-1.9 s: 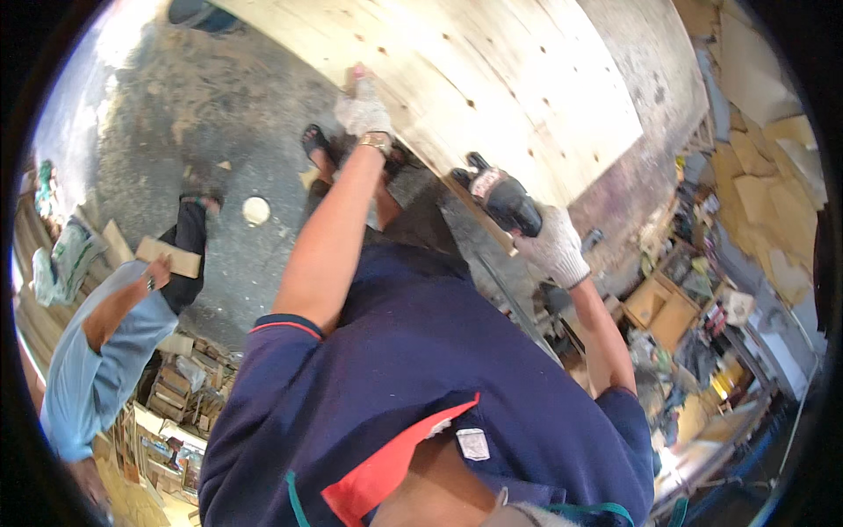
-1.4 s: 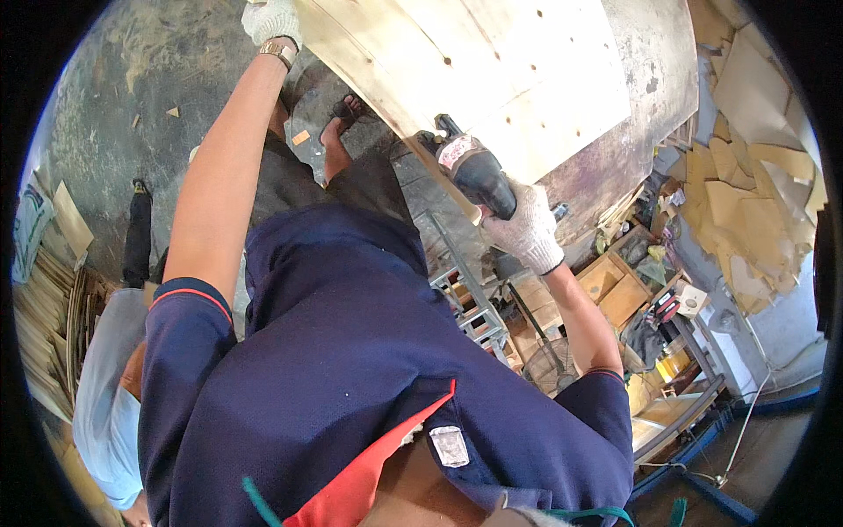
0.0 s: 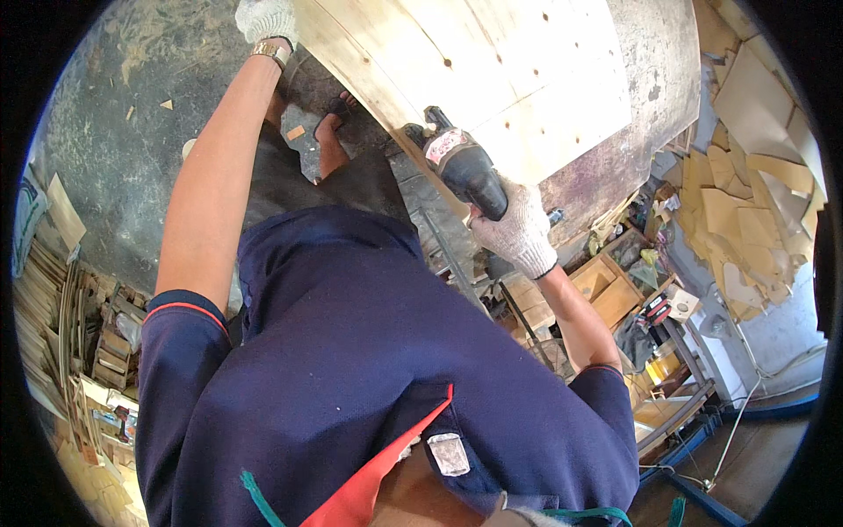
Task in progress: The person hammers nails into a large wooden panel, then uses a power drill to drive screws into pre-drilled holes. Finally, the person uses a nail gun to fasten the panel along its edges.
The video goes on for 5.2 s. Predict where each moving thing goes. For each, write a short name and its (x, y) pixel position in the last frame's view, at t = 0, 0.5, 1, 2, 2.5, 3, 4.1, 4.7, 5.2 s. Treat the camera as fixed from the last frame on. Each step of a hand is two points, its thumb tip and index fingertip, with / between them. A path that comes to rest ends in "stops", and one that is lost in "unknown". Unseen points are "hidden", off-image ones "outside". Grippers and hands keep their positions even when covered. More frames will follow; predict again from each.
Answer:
black power jigsaw with pink-white label: (461, 165) (462, 162) (463, 161) (459, 155) (457, 153) (459, 152) (458, 155) (456, 150) (452, 147)

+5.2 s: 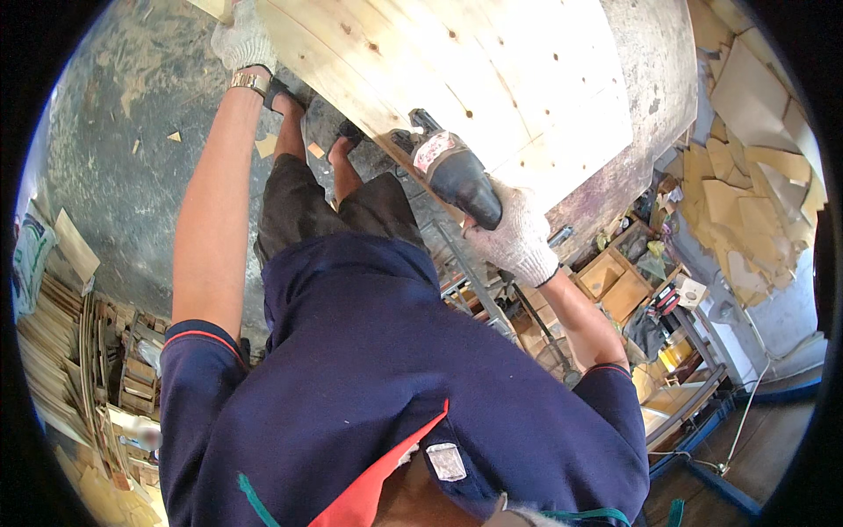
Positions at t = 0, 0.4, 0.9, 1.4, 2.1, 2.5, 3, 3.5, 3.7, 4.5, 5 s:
left hand: outside (234, 10)/(242, 15) (235, 19)/(241, 23) (238, 25)/(240, 27) (245, 27)/(241, 18) (247, 30)/(245, 22) (255, 38)/(253, 30) (266, 41)/(264, 33) (266, 40)/(260, 31) (244, 42)/(241, 45) (223, 13)/(229, 10)

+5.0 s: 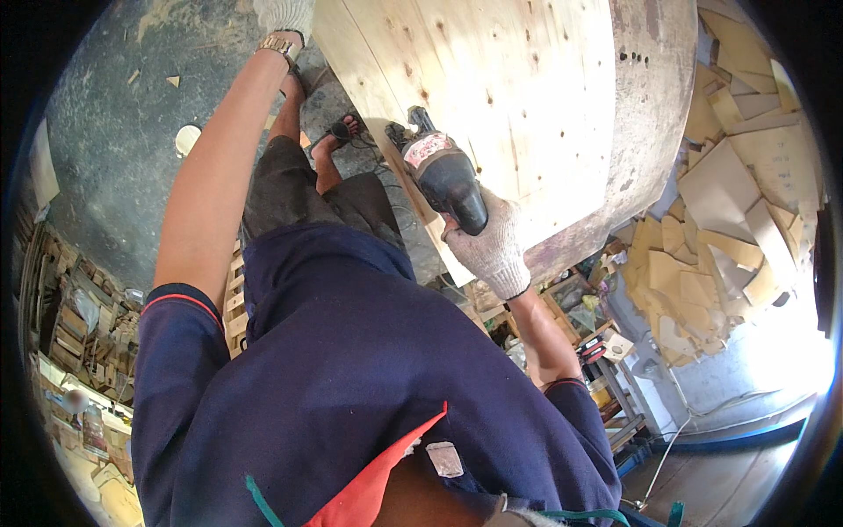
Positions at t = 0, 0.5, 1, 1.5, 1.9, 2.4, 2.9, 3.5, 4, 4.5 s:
left hand: outside outside outside outside outside outside outside outside outside outside/(313, 3)
right hand: (450, 220)/(460, 201) (447, 225)/(457, 200) (452, 226)/(459, 209) (451, 231)/(460, 208) (455, 230)/(462, 213) (458, 230)/(465, 212) (459, 229)/(464, 211) (459, 231)/(467, 215) (463, 234)/(469, 215) (465, 234)/(474, 218)

